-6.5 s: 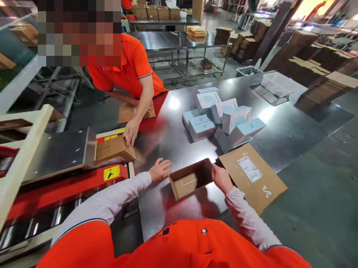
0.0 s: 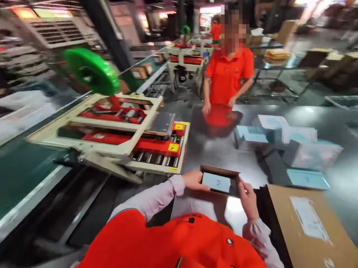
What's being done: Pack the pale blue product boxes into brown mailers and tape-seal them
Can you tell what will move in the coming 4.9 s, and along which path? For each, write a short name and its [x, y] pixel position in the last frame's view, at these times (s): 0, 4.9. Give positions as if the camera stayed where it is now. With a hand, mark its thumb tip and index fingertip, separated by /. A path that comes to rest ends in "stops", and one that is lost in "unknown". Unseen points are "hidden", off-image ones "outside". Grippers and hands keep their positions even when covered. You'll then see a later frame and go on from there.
brown cardboard mailer: [310, 226] [285, 202]
right hand: [238, 183]/[235, 178] [302, 219]/[309, 216]

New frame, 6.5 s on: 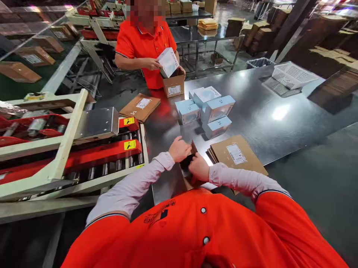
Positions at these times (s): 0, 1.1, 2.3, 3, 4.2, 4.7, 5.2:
brown cardboard mailer: [192, 167] [187, 156] [187, 158] [184, 158] [131, 129] hidden hidden
brown cardboard mailer: [239, 157] [239, 157] [239, 157] [239, 157] [239, 157] [235, 160] [191, 161]
pale blue product box: [218, 109] [218, 109] [184, 149] hidden hidden hidden hidden
left hand: [191, 149]/[190, 151] [193, 125]/[193, 117] [175, 160]/[171, 153] [181, 171]/[173, 153] [149, 160]/[145, 157] [209, 162]/[209, 161] unknown
right hand: [191, 175]/[194, 171] [207, 147]/[205, 145] [206, 142]/[202, 141] [189, 151]/[193, 145] [145, 119]/[141, 125] [244, 147]/[247, 148] [198, 152]/[197, 144]

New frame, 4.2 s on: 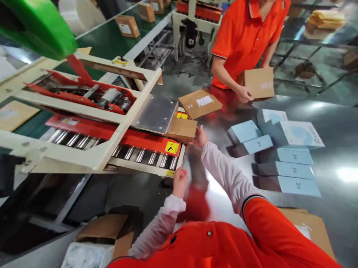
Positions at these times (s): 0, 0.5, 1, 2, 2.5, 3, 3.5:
brown cardboard mailer: [305, 232] [293, 249] [241, 231] [222, 231] [220, 226] [242, 207] [220, 205]
left hand: [185, 177]/[182, 169] [258, 234]/[254, 226] unknown
right hand: [202, 126]/[193, 129] [324, 249]/[327, 251] [265, 236]/[260, 210] [223, 234]/[227, 235] [227, 239]/[224, 234] [273, 201]/[270, 208] [252, 202]/[245, 194]

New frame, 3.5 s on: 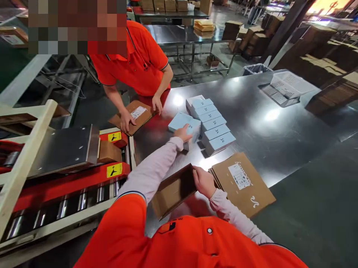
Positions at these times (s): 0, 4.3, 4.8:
brown cardboard mailer: [243, 183] [190, 196] [198, 195]
left hand: [192, 138]/[189, 127] [186, 172]/[185, 174] unknown

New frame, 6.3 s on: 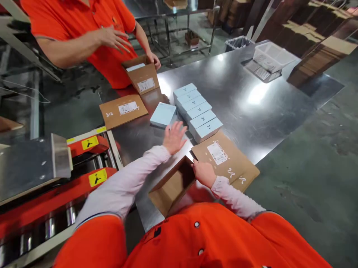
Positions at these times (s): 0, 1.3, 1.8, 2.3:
brown cardboard mailer: [173, 186] [163, 187] [171, 184] [92, 158]
pale blue product box: [207, 130] [166, 186] hidden hidden
left hand: [183, 140]/[183, 129] [172, 206]/[161, 205] [169, 200]/[155, 180] [143, 206]/[137, 197]
right hand: [192, 167]/[192, 165] [170, 188]/[174, 179] [176, 171]/[178, 167] [94, 142]/[102, 142]

